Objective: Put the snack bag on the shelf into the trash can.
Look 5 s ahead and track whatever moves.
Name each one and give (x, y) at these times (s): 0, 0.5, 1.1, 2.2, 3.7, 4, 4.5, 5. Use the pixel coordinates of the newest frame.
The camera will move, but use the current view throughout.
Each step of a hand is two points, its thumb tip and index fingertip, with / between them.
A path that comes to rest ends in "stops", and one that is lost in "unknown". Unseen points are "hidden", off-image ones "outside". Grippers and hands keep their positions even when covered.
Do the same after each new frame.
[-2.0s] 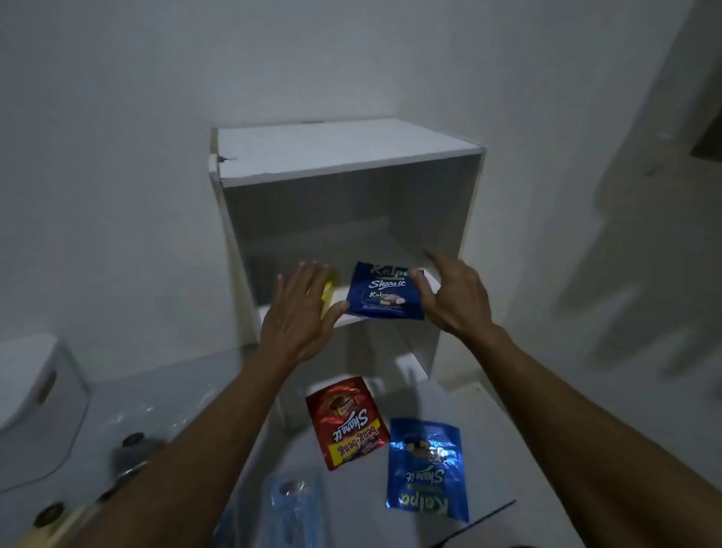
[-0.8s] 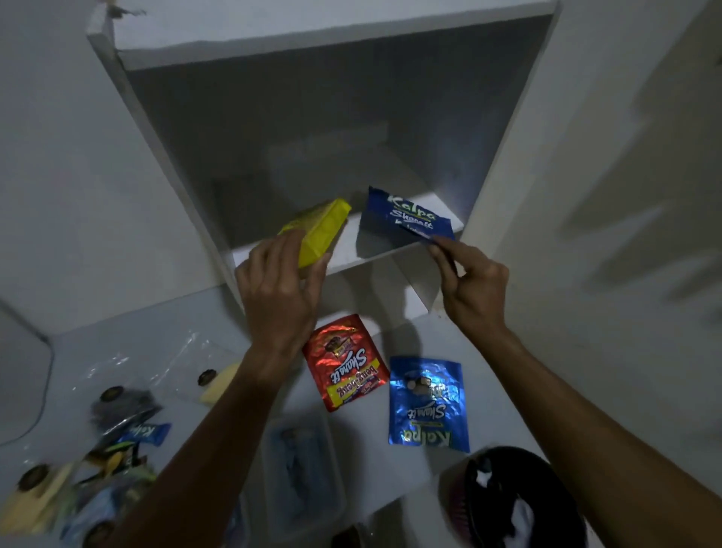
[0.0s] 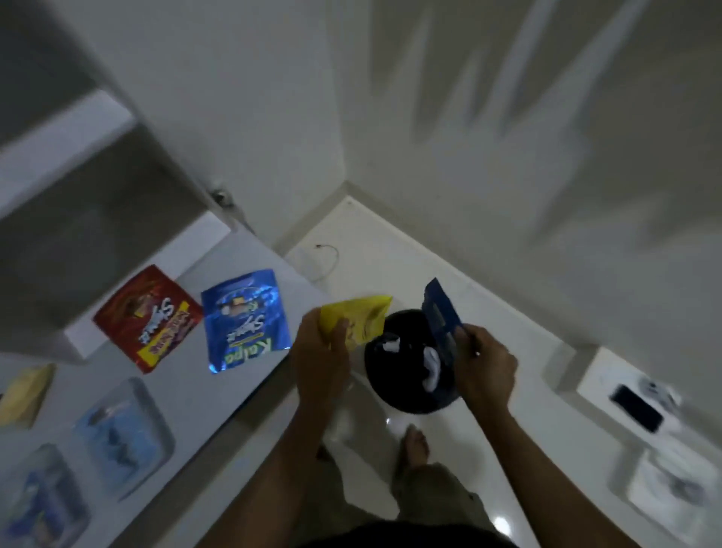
yellow snack bag: (355, 319) (401, 345) (401, 377) stops
blue Kalpa snack bag: (441, 316) (439, 346) (410, 359) (410, 359) (410, 359) (410, 359) (410, 359) hidden
blue Kalpa snack bag: (245, 320) (245, 320) (245, 320) (264, 336) (430, 257) (457, 323) (441, 370) (405, 352)
red snack bag: (148, 318) (148, 318) (148, 318) (157, 316) (335, 270) (403, 318) (402, 333) hidden
left hand: (341, 319)/(326, 314) (406, 332)/(383, 327) (360, 320)/(344, 326) (122, 296)/(104, 295) (312, 261)/(308, 266) (382, 306)/(383, 313) (394, 326)/(390, 332) (397, 312)/(386, 311)
right hand: (465, 331)/(459, 331) (463, 343)/(462, 341) (428, 314)/(431, 310) (212, 304)/(217, 275) (455, 244)/(452, 252) (493, 312)/(486, 317) (464, 345)/(459, 351) (453, 313)/(458, 310)

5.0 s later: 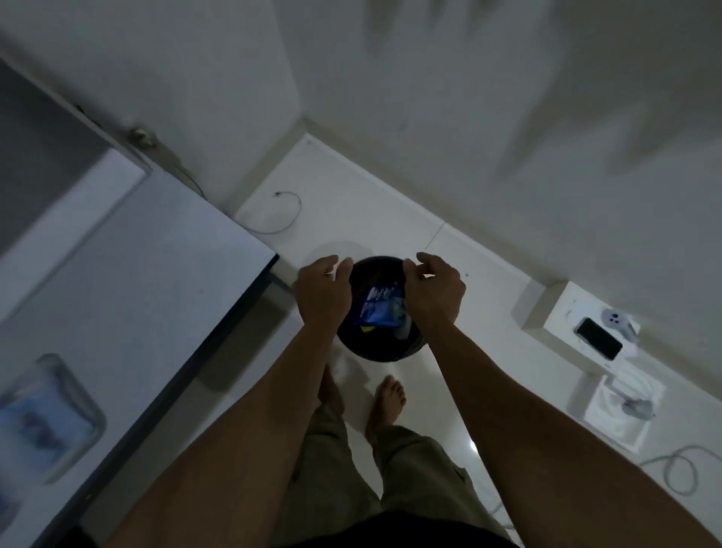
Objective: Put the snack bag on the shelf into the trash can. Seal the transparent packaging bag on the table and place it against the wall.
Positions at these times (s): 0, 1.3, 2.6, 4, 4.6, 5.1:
left hand: (348, 259)/(337, 260) outside outside outside outside outside
right hand: (410, 258)/(417, 254) outside outside outside outside outside

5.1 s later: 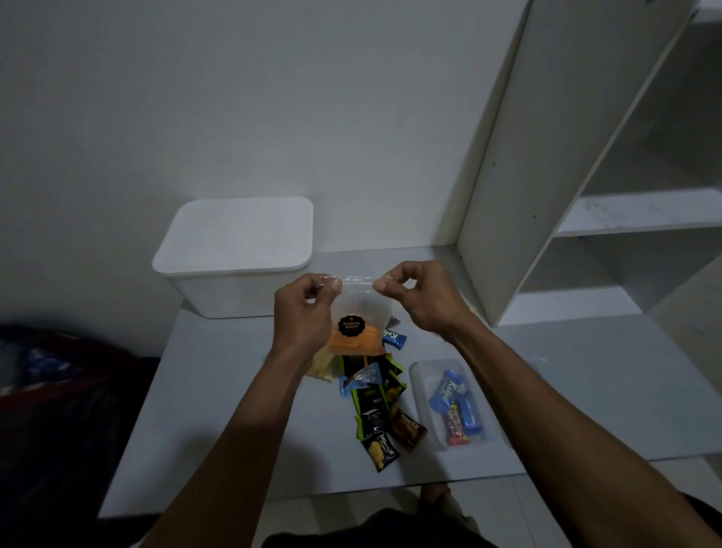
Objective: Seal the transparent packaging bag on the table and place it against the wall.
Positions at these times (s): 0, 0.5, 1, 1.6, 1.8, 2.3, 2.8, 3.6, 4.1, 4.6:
clear zip bag of orange snacks: (353, 322) (360, 321) (357, 317) (345, 316) (346, 312) (346, 315) (350, 318) (361, 326) (381, 308) (381, 257)
left hand: (336, 280)/(339, 284) (332, 278)/(334, 280) (339, 271)/(348, 276) (346, 262)/(345, 285) (336, 272)/(345, 290) (343, 277)/(348, 286) (352, 284)/(354, 291) (352, 278)/(352, 287) (355, 269)/(355, 268) (360, 230)/(361, 230)
right hand: (374, 283)/(381, 286) (388, 274)/(393, 289) (371, 267)/(371, 285) (354, 274)/(355, 290) (354, 278)/(349, 291) (357, 284)/(355, 297) (362, 288)/(361, 304) (385, 291)/(380, 294) (417, 269)/(412, 274) (410, 229)/(408, 232)

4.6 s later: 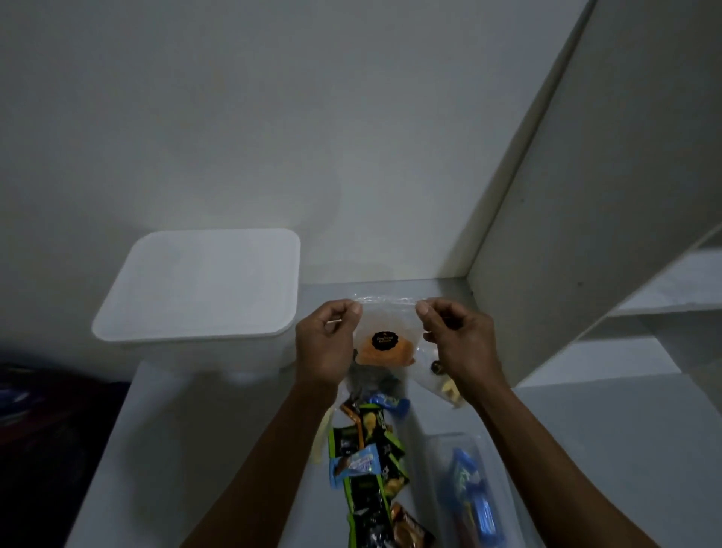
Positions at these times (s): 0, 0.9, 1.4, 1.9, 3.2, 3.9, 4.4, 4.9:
clear zip bag of orange snacks: (385, 336) (354, 269) stops
clear zip bag of yellow sticks: (324, 432) (324, 432) (324, 432) (324, 432) (318, 428) (350, 411) (344, 405) (333, 409)
left hand: (357, 305)/(360, 303) (337, 253)/(337, 253) (341, 273)/(334, 281) (338, 352)/(319, 349) (310, 424)/(307, 424) (313, 373)/(318, 374) (321, 363)/(326, 370) (309, 366)/(312, 371)
right hand: (423, 306)/(420, 307) (374, 250)/(378, 252) (383, 280)/(388, 276) (376, 347)/(373, 334) (337, 413)/(339, 397) (370, 372)/(373, 363) (337, 360)/(345, 368) (338, 357)/(343, 371)

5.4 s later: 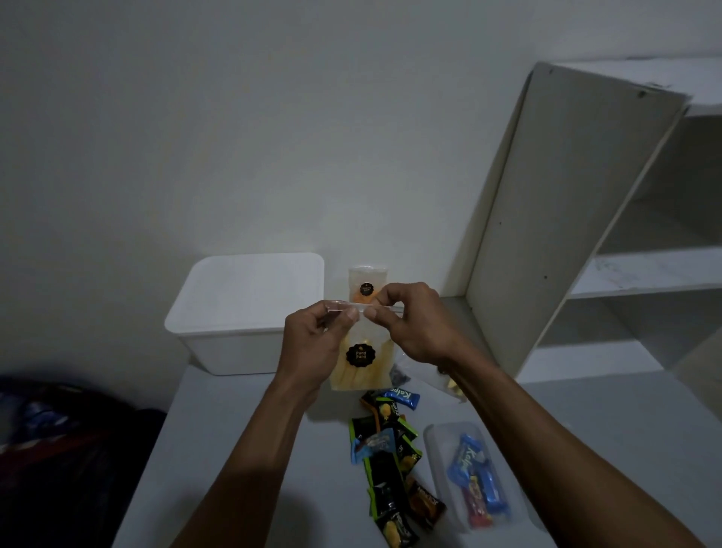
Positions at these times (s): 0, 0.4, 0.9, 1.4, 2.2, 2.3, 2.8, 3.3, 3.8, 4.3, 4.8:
clear zip bag of yellow sticks: (361, 351) (367, 354) (372, 355) (375, 347) (368, 354) (367, 352) (375, 355) (371, 358) (375, 357) (383, 359) (419, 303)
left hand: (354, 311)/(360, 310) (370, 319)/(370, 314) (372, 317)/(370, 312) (352, 304)/(356, 305) (353, 315)/(363, 327) (352, 317)/(362, 326) (363, 324)/(370, 334) (364, 342)/(370, 348) (355, 311)/(361, 314) (357, 317)/(358, 317) (398, 294)/(399, 295)
right hand: (365, 306)/(371, 315) (378, 312)/(381, 317) (395, 312)/(402, 320) (400, 298)/(399, 316) (369, 319)/(372, 333) (373, 317)/(374, 334) (377, 325)/(375, 335) (387, 333)/(383, 350) (407, 313)/(407, 330) (416, 318)/(416, 329) (444, 294)/(443, 298)

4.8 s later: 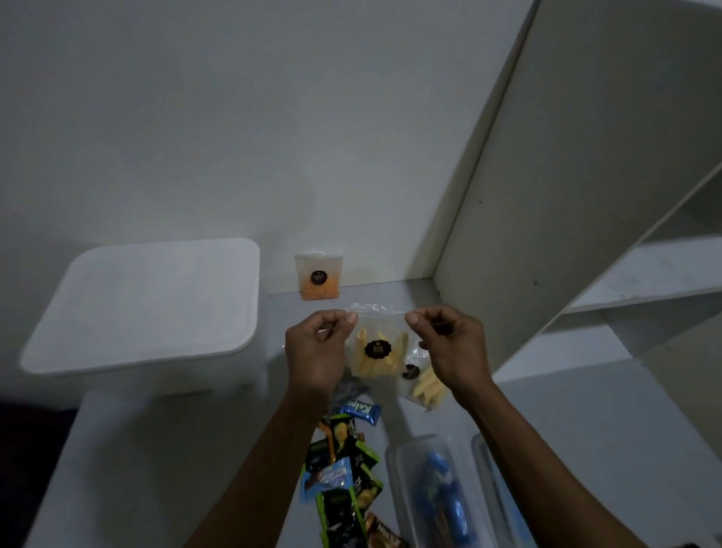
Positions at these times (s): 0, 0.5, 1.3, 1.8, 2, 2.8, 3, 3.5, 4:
clear zip bag of yellow sticks: (378, 345) (396, 262) (391, 257) (386, 266) stops
clear zip bag of dark snacks: (351, 388) (351, 388) (351, 388) (351, 388) (321, 372) (339, 378) (328, 401) (292, 440) (294, 454)
left hand: (352, 314)/(353, 315) (374, 260)/(373, 260) (370, 256)/(365, 262) (306, 351)/(282, 355) (306, 362)/(284, 373) (317, 365)/(321, 364) (280, 359)/(286, 354) (258, 363)/(266, 371) (257, 371)/(265, 380)
right hand: (411, 313)/(410, 318) (412, 256)/(416, 260) (406, 257)/(413, 256) (336, 340)/(341, 329) (334, 354)/(337, 339) (351, 327)/(353, 332) (346, 343)/(348, 352) (281, 372)/(293, 364) (279, 367)/(285, 372)

